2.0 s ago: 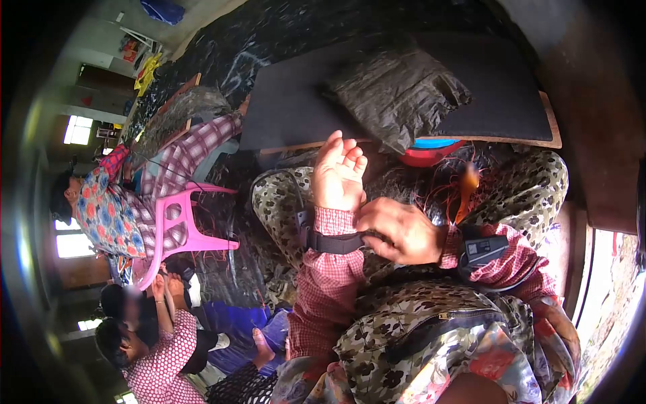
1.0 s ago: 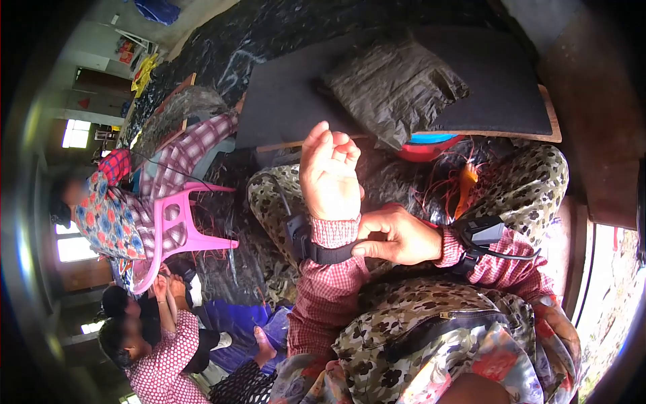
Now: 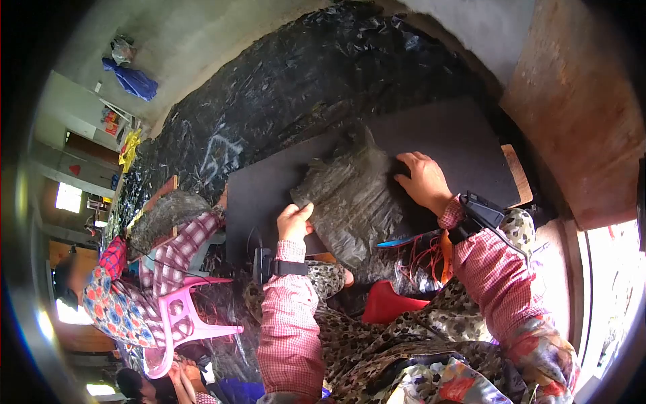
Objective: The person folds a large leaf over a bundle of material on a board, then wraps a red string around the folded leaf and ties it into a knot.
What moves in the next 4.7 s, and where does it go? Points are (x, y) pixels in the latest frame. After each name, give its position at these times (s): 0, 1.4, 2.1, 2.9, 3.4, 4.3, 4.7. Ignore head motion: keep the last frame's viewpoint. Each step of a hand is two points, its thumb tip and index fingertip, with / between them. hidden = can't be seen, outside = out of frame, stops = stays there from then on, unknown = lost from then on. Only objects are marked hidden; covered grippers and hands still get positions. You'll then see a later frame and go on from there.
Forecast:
dark olive leaf sheet: (350, 200) (380, 202) (378, 196) (372, 198) (376, 196) (376, 180) (373, 174)
left hand: (309, 202)/(304, 209) (371, 187)/(369, 162) (374, 248)/(379, 223) (336, 245)/(346, 227) (364, 256)/(373, 232) (384, 225)/(384, 207) (366, 203)/(363, 188)
right hand: (398, 177)/(402, 157) (419, 184)/(421, 169) (426, 193)/(427, 181) (420, 225)/(410, 215) (425, 239)/(428, 223) (419, 217)/(427, 166) (419, 211)/(430, 165)

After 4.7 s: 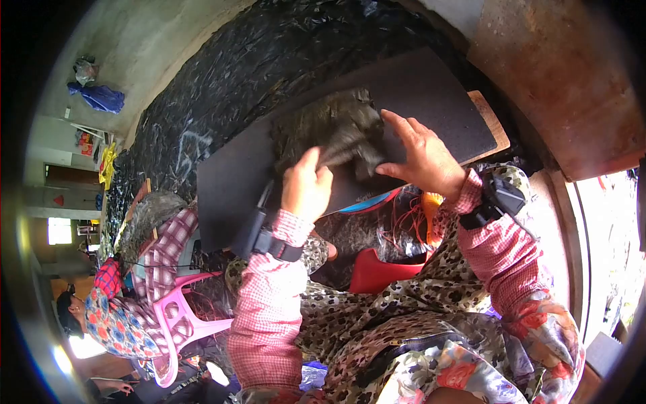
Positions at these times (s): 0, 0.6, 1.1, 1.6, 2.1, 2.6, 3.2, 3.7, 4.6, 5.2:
dark olive leaf sheet: (329, 136) (332, 140) (333, 147) (329, 152) (331, 150) (332, 151) (345, 150) (348, 147) (323, 156) (331, 155)
left hand: (324, 168)/(320, 152) (342, 190)/(344, 172) (323, 222)/(324, 194) (302, 226)/(294, 216) (315, 218)/(302, 206) (303, 208)/(300, 187) (336, 133)/(326, 109) (328, 137)/(313, 116) (305, 232)/(311, 235) (326, 214)/(338, 213)
right hand: (383, 168)/(389, 115) (404, 145)/(399, 137) (387, 186)/(376, 180) (374, 198)/(367, 179) (372, 189)/(361, 175) (377, 189)/(366, 178) (372, 191)/(366, 178) (362, 202)/(354, 187) (371, 168)/(363, 160) (367, 180)/(361, 170)

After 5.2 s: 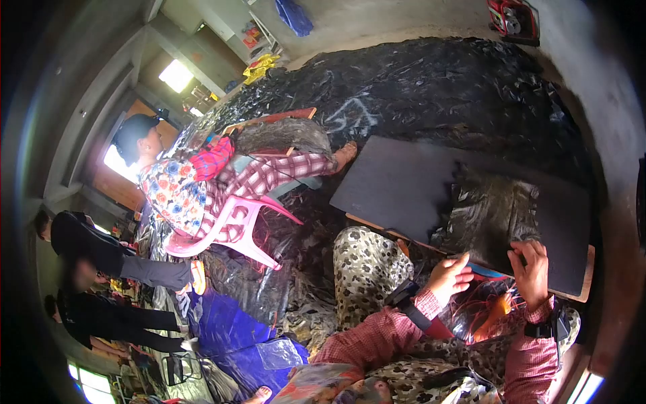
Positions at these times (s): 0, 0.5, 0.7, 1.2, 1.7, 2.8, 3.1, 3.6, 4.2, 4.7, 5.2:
dark olive leaf sheet: (491, 219) (492, 216) (476, 214) (463, 208) stops
left hand: (467, 255)/(466, 261) (461, 249)/(460, 251) (434, 233)/(431, 218) (422, 221)/(408, 205) (306, 226)/(300, 214) (377, 240)/(374, 229) (377, 242)/(376, 232) (382, 236)/(383, 230) (377, 246)/(379, 238) (442, 306)/(444, 277) (428, 311)/(429, 310)
right hand: (514, 255)/(516, 246) (523, 249)/(527, 242) (541, 240)/(544, 234) (541, 239)/(543, 233) (499, 286)/(495, 282) (459, 323)/(461, 324) (466, 327)/(467, 329) (459, 316)/(461, 315) (466, 310)/(466, 310) (437, 294)/(440, 290) (438, 312)/(442, 302)

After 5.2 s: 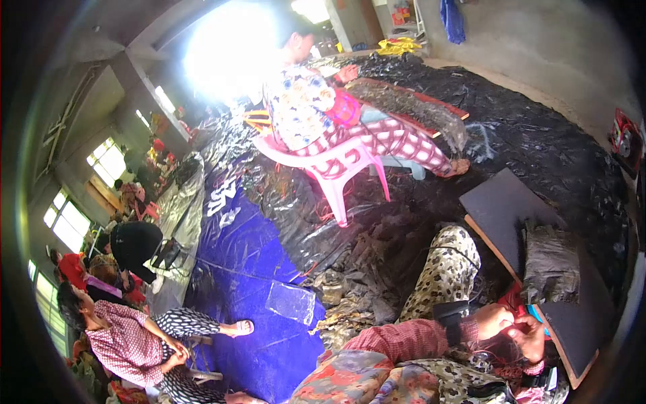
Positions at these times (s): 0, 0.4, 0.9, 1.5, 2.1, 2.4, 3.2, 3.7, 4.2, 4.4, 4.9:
red string: (516, 323) (524, 310) (540, 312) (546, 302) (539, 291) (534, 297) (524, 295) (530, 313) stops
left hand: (505, 326)/(505, 326) (510, 300)/(513, 300) (526, 298)/(526, 303) (523, 288)/(524, 290) (519, 276)/(520, 280) (521, 276)/(523, 281) (512, 260)/(517, 264) (516, 291)/(520, 282) (519, 323)/(520, 319) (518, 321)/(519, 317) (519, 317)/(519, 316)
right hand: (510, 330)/(516, 324) (532, 327)/(531, 332) (554, 327)/(551, 332) (566, 314)/(559, 318) (559, 317)/(557, 310) (530, 326)/(529, 317) (519, 320)/(515, 318) (530, 320)/(528, 316) (528, 323)/(528, 321) stops

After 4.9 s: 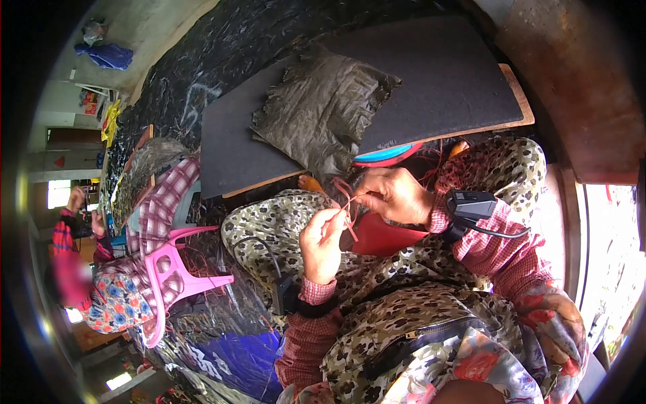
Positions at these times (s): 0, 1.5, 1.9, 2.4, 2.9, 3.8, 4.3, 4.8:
red string: (349, 202) (329, 177) (336, 208) (345, 221) (349, 204) (329, 212) (342, 192) (341, 207)
left hand: (343, 217)/(344, 212) (286, 232)/(296, 224) (297, 236)/(310, 234) (323, 226)/(337, 227) (334, 218)/(312, 206) (320, 231)/(336, 232) (315, 240)/(334, 240) (352, 230)/(342, 222)
right hand: (363, 201)/(364, 200) (389, 184)/(385, 174) (376, 173)/(377, 169) (362, 210)/(356, 210) (360, 191)/(361, 192) (343, 195)/(341, 205) (364, 158)/(350, 162) (353, 200)/(348, 201)

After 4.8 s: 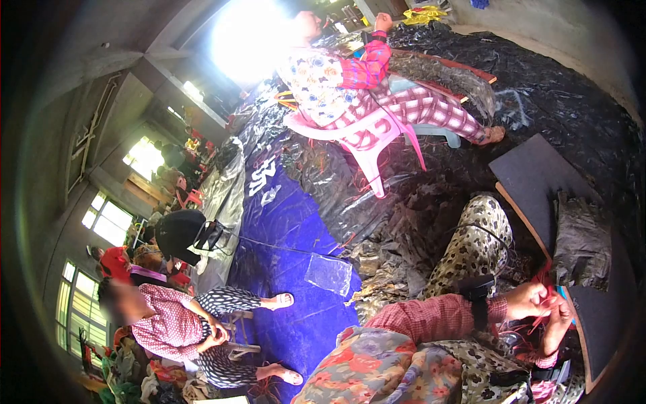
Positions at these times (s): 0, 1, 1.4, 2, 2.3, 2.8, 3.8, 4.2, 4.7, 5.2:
red string: (550, 296) (568, 281) (563, 292) (569, 299) (571, 308) (559, 303) (551, 304) (552, 304) (553, 300) (564, 276)
left hand: (544, 311)/(542, 301) (532, 250)/(538, 260) (524, 227)/(533, 235) (524, 220)/(528, 218) (552, 293)/(557, 285) (552, 302)/(556, 298) (549, 300)/(550, 299) (549, 300)/(549, 301) (548, 288)/(548, 290) (535, 251)/(540, 246)
right hand: (554, 301)/(550, 298) (587, 302)/(584, 294) (575, 307)/(574, 298) (579, 315)/(580, 299) (573, 316)/(578, 293) (560, 314)/(565, 304) (549, 310)/(552, 308) (555, 309)/(560, 308) (552, 313)/(554, 309) (582, 313)/(581, 303)

